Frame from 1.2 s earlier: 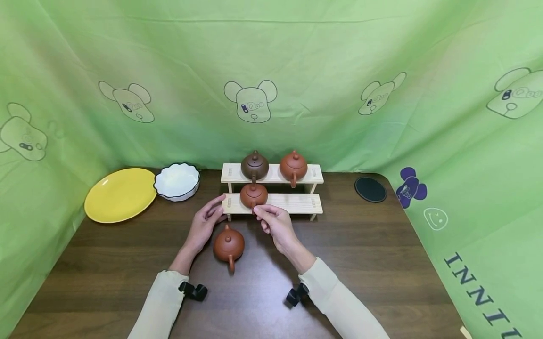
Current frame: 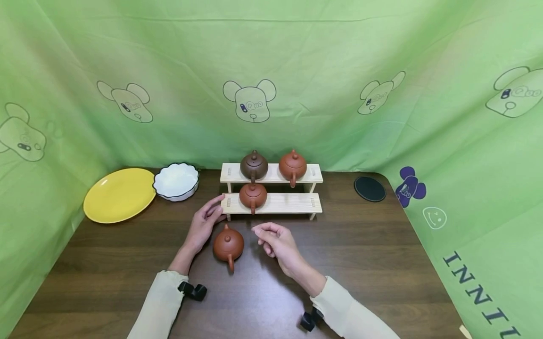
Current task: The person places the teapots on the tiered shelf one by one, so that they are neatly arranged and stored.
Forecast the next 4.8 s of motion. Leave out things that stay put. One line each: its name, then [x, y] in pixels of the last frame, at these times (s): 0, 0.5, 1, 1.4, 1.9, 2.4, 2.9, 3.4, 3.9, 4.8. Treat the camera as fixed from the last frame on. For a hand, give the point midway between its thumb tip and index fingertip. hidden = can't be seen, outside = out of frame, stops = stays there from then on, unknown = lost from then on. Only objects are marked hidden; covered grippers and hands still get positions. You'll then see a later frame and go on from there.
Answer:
round reddish-brown clay teapot: [228, 245] [228, 245] [228, 245] [228, 245] [228, 245] [228, 244] [230, 244] [234, 241] [242, 241] [271, 222]
right hand: [256, 232] [250, 255] [242, 269] [235, 274] [227, 274] [227, 270] [230, 268] [236, 265] [245, 266] [271, 246]

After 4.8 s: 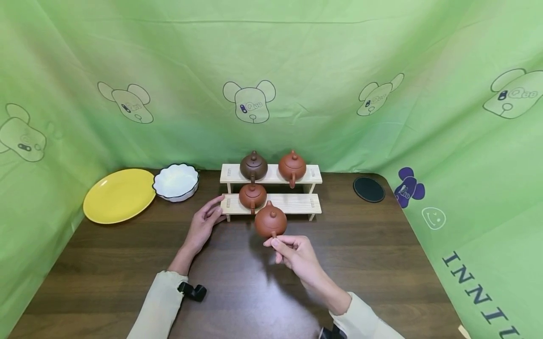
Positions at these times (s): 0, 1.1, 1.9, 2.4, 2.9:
round reddish-brown clay teapot: [271, 222] [289, 209] [287, 198] stops
right hand: [271, 246] [287, 228] [285, 214] [284, 212] [292, 213]

